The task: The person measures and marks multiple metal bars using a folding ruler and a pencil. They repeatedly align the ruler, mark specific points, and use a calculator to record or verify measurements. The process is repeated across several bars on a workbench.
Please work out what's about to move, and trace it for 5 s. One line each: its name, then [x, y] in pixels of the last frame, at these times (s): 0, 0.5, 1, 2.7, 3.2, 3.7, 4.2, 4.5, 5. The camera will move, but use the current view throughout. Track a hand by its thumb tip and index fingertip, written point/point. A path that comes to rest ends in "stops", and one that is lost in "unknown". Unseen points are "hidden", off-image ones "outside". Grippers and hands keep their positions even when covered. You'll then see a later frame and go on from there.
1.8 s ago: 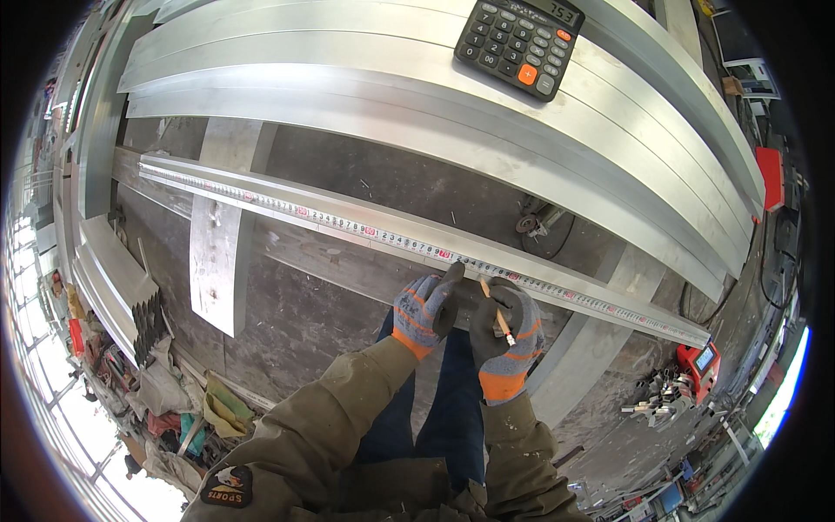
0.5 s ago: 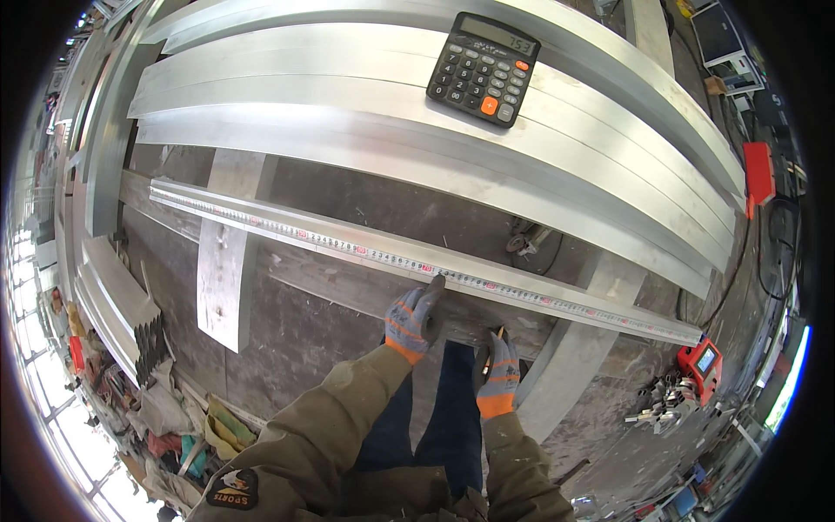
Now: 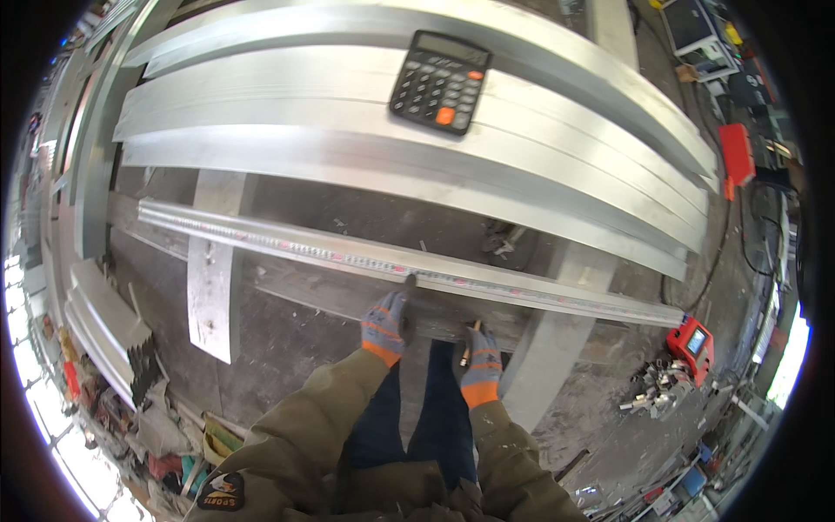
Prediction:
wooden pencil: [470, 342] hidden hidden [585, 107] [557, 181] [512, 271] [525, 238] [531, 218] [541, 186]
left hand: [404, 315]/[405, 291] [377, 298]/[375, 280] [385, 288]/[373, 269] [398, 321]/[410, 278] [397, 311]/[407, 275] [400, 305]/[406, 271] [397, 315]/[403, 277] [395, 314]/[400, 284] [400, 319]/[398, 283]
right hand: [465, 355]/[469, 327] [471, 399]/[475, 389] [474, 406]/[472, 403] [569, 110]/[573, 83] [456, 368]/[451, 330] [516, 274]/[514, 241] [463, 139]/[456, 124] [499, 179]/[490, 156] [538, 184]/[543, 154]

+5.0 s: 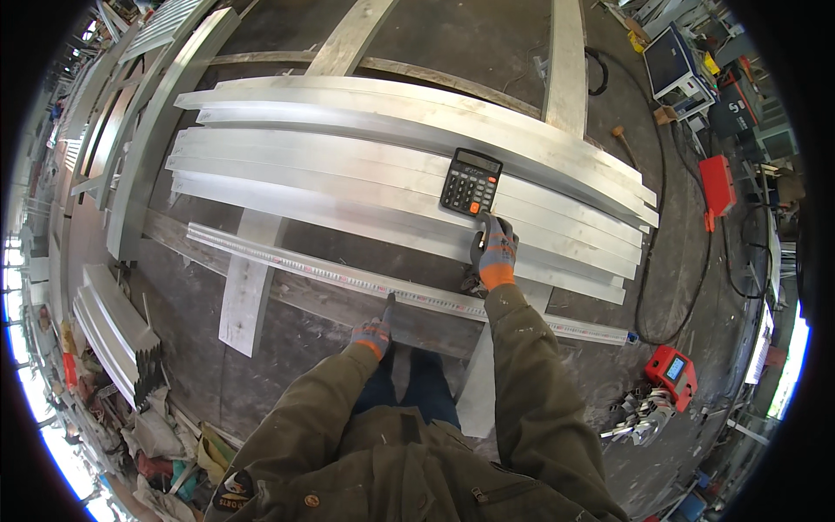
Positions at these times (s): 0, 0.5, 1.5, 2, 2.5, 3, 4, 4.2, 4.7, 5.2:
wooden pencil: [484, 235] [483, 299] [490, 309] [492, 308] [496, 315] [455, 325] [448, 326] [448, 327] [449, 333] [495, 305]
left hand: [385, 332]/[386, 306] [385, 333]/[382, 305] [384, 417]/[382, 404] [417, 370]/[419, 349] [417, 328]/[417, 300] [416, 339]/[417, 315] stops
right hand: [483, 234]/[486, 213] [466, 300]/[478, 287] [479, 311]/[483, 303] [480, 310]/[485, 301] [486, 308]/[489, 298] [447, 317]/[449, 312] [436, 321]/[442, 313] [438, 323]/[442, 315] [443, 325]/[443, 321] [488, 294]/[489, 280]

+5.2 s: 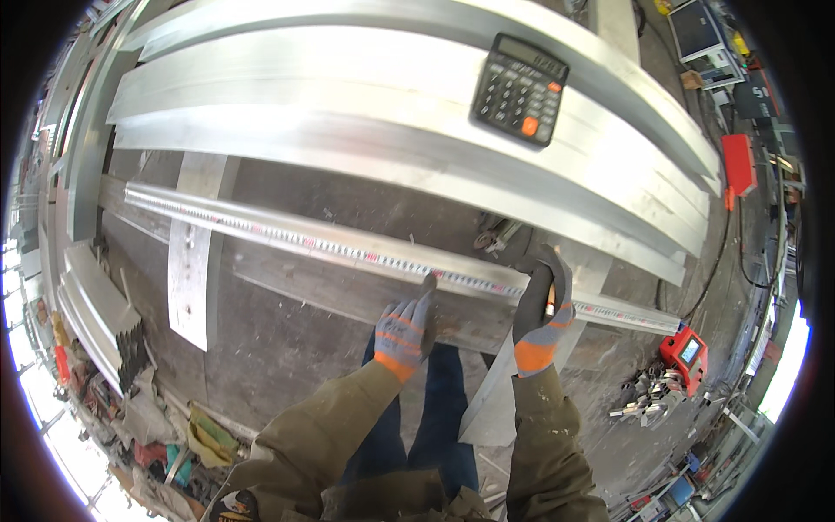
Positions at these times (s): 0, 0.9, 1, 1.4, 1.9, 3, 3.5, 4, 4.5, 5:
wooden pencil: [552, 287] [552, 304] [547, 323] [545, 321] [548, 323] [550, 327] [535, 329] [516, 323] stops
left hand: [430, 324]/[430, 292] [423, 316]/[422, 279] [423, 315]/[421, 277] [416, 311]/[413, 270] [423, 315]/[418, 277] [457, 330]/[462, 294] [457, 335]/[462, 296] stops
right hand: [541, 269]/[544, 247] [534, 299]/[541, 279] [532, 316]/[537, 300] [531, 323]/[540, 300] [534, 323]/[544, 300] [541, 324]/[547, 300] [528, 318]/[528, 306] [493, 319]/[510, 307] stops

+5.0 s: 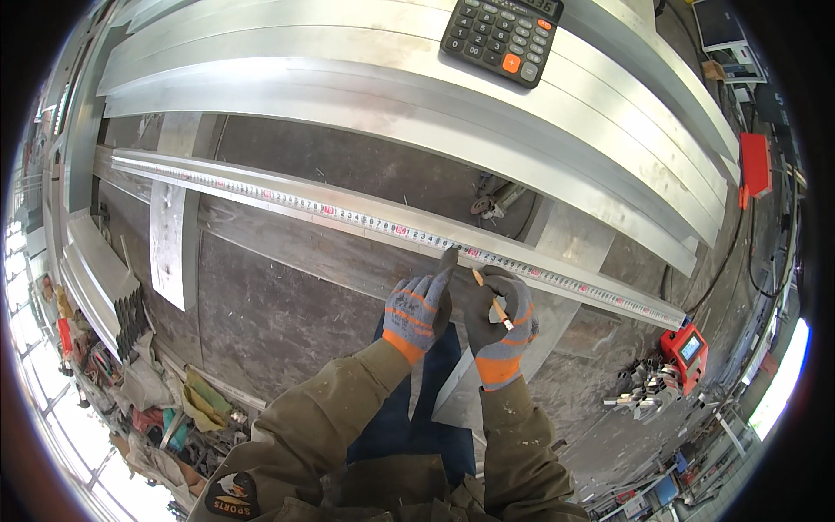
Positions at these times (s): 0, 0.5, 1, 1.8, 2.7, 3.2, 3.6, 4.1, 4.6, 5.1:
wooden pencil: [492, 299] [496, 306] [564, 127] [584, 40] [666, 164] [642, 249] [567, 355] [556, 333] [546, 312] [539, 282]
left hand: [438, 307]/[444, 268] [435, 303]/[442, 265] [434, 305]/[442, 261] [437, 312]/[440, 279] [421, 297]/[427, 253] [419, 287]/[416, 244] [417, 284]/[420, 239] [422, 288]/[425, 247] [430, 289]/[432, 248] [384, 352]/[378, 334]
right hand: [472, 289]/[486, 279] [473, 297]/[488, 283] [547, 133]/[552, 94] [574, 41]/[572, 27] [632, 151]/[657, 143] [620, 239]/[638, 230] [556, 344]/[561, 338] [540, 323]/[553, 312] [533, 312]/[549, 292] [528, 293]/[536, 267]

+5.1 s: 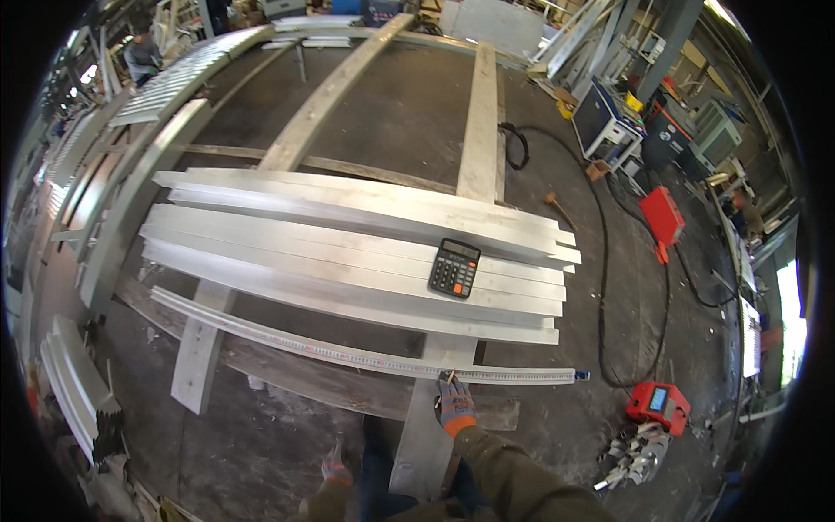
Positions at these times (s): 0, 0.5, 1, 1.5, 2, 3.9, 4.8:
wooden pencil: [445, 388] [425, 374] [427, 377] [446, 395] [454, 396] [436, 388] [428, 389]
left hand: [348, 453]/[342, 440] [345, 461]/[342, 455] [346, 457]/[344, 453] [357, 428]/[356, 420] [387, 414]/[388, 400] [408, 409]/[403, 385] [408, 409]/[404, 386]
right hand: [439, 396]/[440, 380] [416, 390]/[418, 372] [420, 390]/[421, 371] [444, 407]/[441, 385] [444, 410]/[444, 389] [429, 385]/[432, 379] [422, 387]/[424, 380]

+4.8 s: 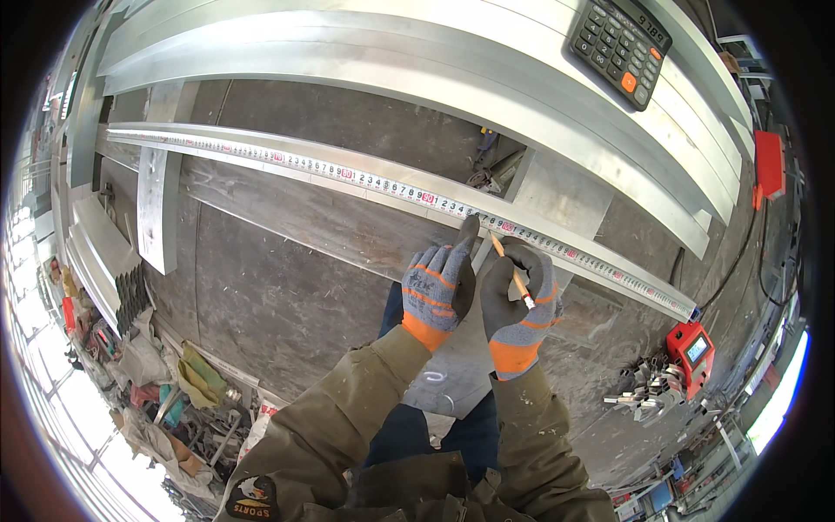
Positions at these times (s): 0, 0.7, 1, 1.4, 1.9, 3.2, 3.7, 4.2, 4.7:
wooden pencil: [511, 270] [513, 276] [528, 278] [651, 186] [649, 197] [485, 325] [490, 329] [543, 323] [554, 287]
left hand: [461, 281]/[464, 238] [463, 282]/[464, 238] [470, 279]/[465, 239] [465, 256]/[451, 221] [460, 255]/[443, 216] [458, 252]/[440, 213] [462, 253]/[446, 215] stops
right hand: [501, 261]/[509, 251] [496, 266]/[506, 255] [518, 270]/[527, 255] [633, 187]/[641, 159] [631, 200]/[638, 170] [472, 330]/[476, 311] [478, 330]/[482, 310] [526, 312]/[534, 296] [540, 276]/[553, 264]

